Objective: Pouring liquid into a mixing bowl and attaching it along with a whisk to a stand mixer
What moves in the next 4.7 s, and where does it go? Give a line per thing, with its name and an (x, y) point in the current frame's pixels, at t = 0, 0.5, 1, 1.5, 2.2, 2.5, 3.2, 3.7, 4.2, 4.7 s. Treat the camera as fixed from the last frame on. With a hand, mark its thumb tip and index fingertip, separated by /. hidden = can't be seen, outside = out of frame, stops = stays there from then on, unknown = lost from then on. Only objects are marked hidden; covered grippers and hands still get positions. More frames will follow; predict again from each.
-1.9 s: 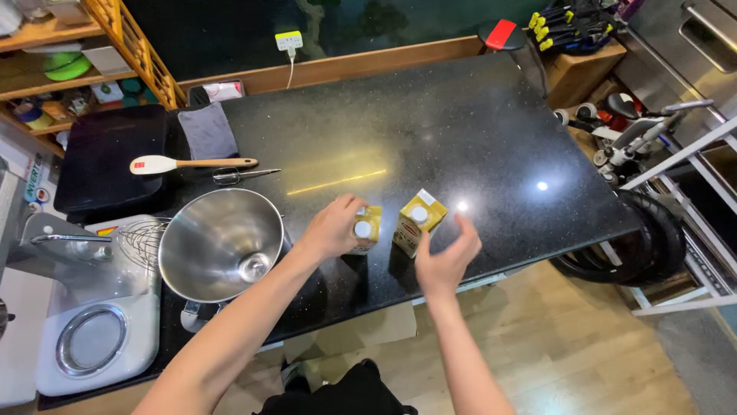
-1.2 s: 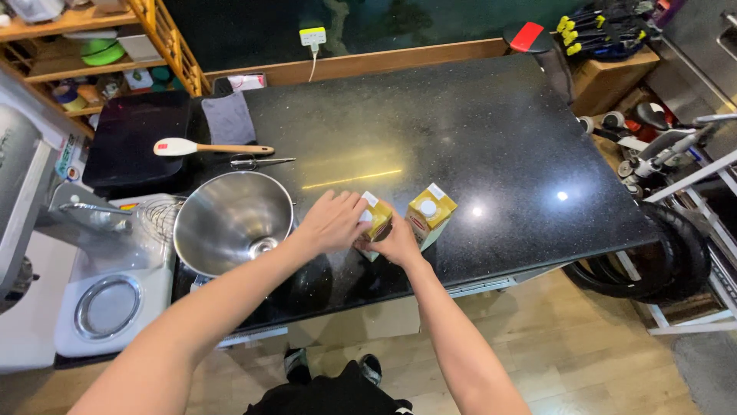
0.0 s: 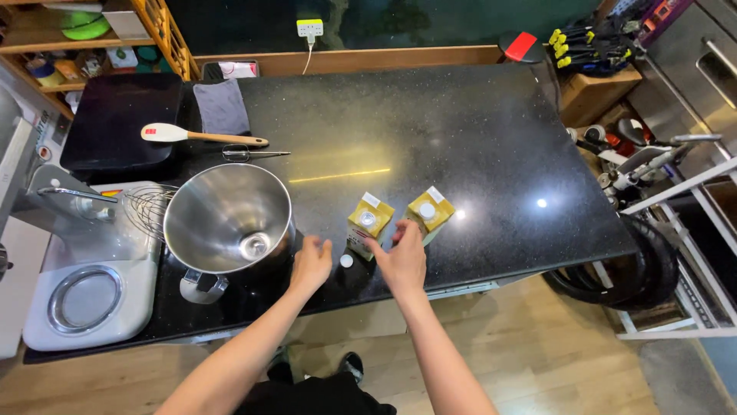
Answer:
gold cream carton: (367, 225) (362, 237) (371, 232) (375, 223) (380, 219) (378, 221) (377, 222) (381, 217) stops
small white pull-ring seal: (367, 218) (369, 219) (371, 220) (373, 221) (377, 222) (393, 216) (397, 217) (217, 271) outside outside
left hand: (329, 241)/(316, 238) (368, 238)/(384, 195) (369, 238)/(377, 189) (374, 242)/(379, 189) (371, 228)/(367, 192) (385, 236)/(367, 191) (388, 238)/(368, 191) (262, 353)/(264, 313) outside outside
right hand: (366, 241)/(398, 224) (369, 223)/(375, 220) (366, 228)/(370, 222) (372, 230)/(392, 234) (370, 229)/(380, 240) (393, 218)/(398, 222) (400, 218)/(404, 221) (242, 263)/(223, 273) outside outside

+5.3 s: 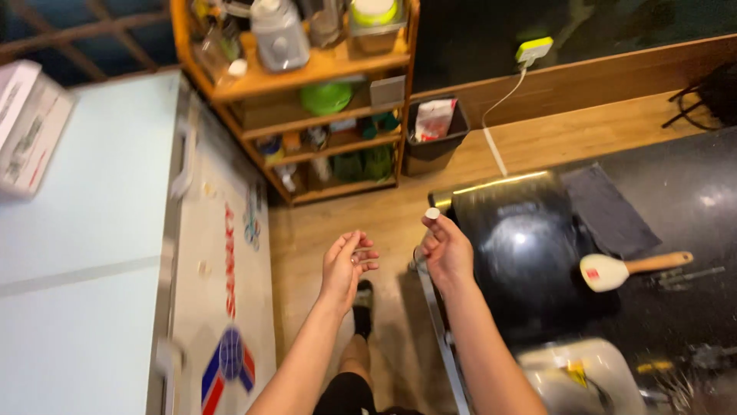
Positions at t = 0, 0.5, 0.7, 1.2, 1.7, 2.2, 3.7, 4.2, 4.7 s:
left hand: (355, 235)/(363, 238) (371, 133)/(377, 141) (388, 144)/(394, 152) (536, 270)/(541, 280) outside outside outside outside outside
right hand: (443, 217)/(433, 218) (436, 114)/(426, 119) (412, 185)/(396, 188) (449, 343)/(443, 337) outside outside outside outside outside

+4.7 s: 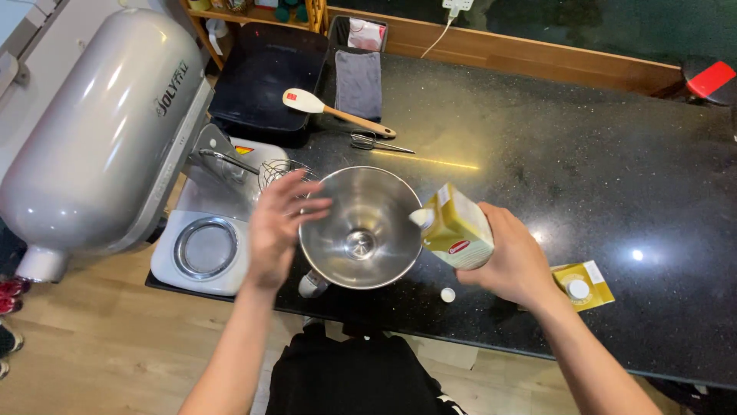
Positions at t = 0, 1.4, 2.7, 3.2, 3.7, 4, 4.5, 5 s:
gold cream carton: (463, 231) (431, 247) (449, 248) (444, 240) (439, 242) (438, 248) (444, 250) (444, 250)
left hand: (295, 226)/(298, 172) (318, 265)/(292, 215) (336, 276)/(304, 220) (333, 265)/(309, 204) stops
right hand: (458, 270)/(471, 207) (430, 291)/(449, 221) (447, 291)/(464, 227) (439, 284)/(462, 220) (430, 285)/(458, 225) (426, 283)/(457, 226) (434, 285)/(463, 233) (435, 285)/(464, 233)

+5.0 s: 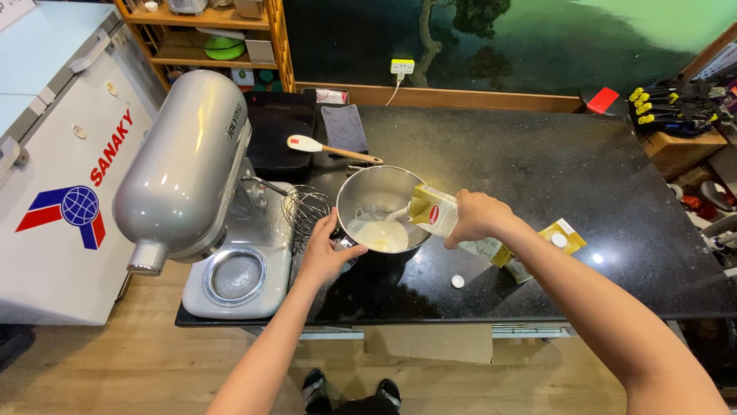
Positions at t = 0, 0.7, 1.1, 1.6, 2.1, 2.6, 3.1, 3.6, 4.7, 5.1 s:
gold cream carton: (455, 221) (450, 218) (450, 216) (449, 217) (448, 215) (448, 215) (449, 215) (450, 215) (450, 210) (450, 204)
right hand: (455, 249)/(466, 209) (449, 247)/(462, 203) (447, 247)/(459, 201) (448, 247)/(459, 202) (447, 247)/(459, 201) (448, 246)/(458, 199) (449, 246)/(460, 200) (451, 246)/(461, 199) (451, 243)/(459, 193) (453, 238)/(454, 189)

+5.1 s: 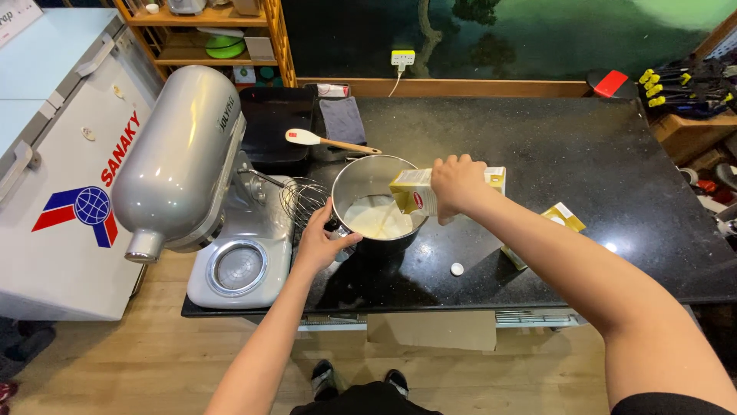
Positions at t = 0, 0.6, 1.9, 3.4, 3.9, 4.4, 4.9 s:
gold cream carton: (443, 190) (436, 174) (383, 150) (393, 142) (388, 140) (390, 149) (395, 150)
left hand: (361, 240)/(331, 196) (362, 238)/(322, 197) (379, 188)/(370, 151) (390, 120)/(381, 129) (377, 117)/(374, 114) (379, 110)/(375, 137) (389, 105)/(380, 137)
right hand: (447, 224)/(447, 175) (438, 208)/(427, 156) (383, 169)/(406, 142) (408, 126)/(392, 132) (401, 119)/(402, 114) (402, 118)/(409, 142) (408, 108)/(402, 138)

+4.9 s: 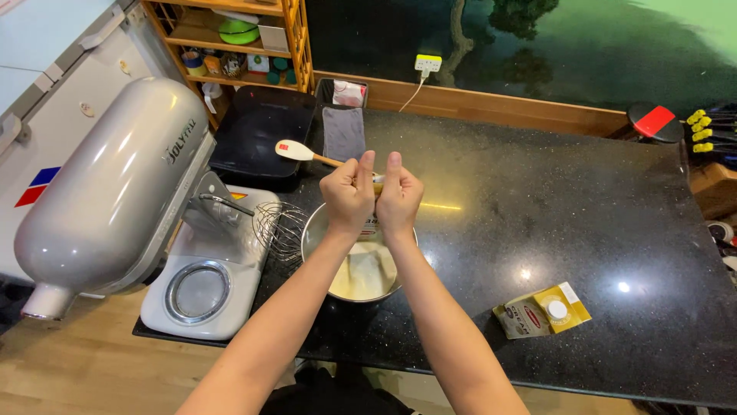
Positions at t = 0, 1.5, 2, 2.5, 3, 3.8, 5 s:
gold cream carton: (372, 204) (379, 184) (375, 180) (388, 177) (376, 192) (366, 195) (349, 186)
left hand: (369, 153)/(357, 187) (364, 184)/(363, 191) (379, 189)/(365, 199) (372, 207)/(369, 204) (368, 215)/(365, 209) (369, 188)/(359, 205) (350, 189)/(350, 204)
right hand: (394, 157)/(384, 189) (406, 163)/(375, 183) (402, 159)/(375, 185) (425, 159)/(391, 173) (393, 159)/(366, 189) (375, 171)/(374, 209) (362, 173)/(361, 197)

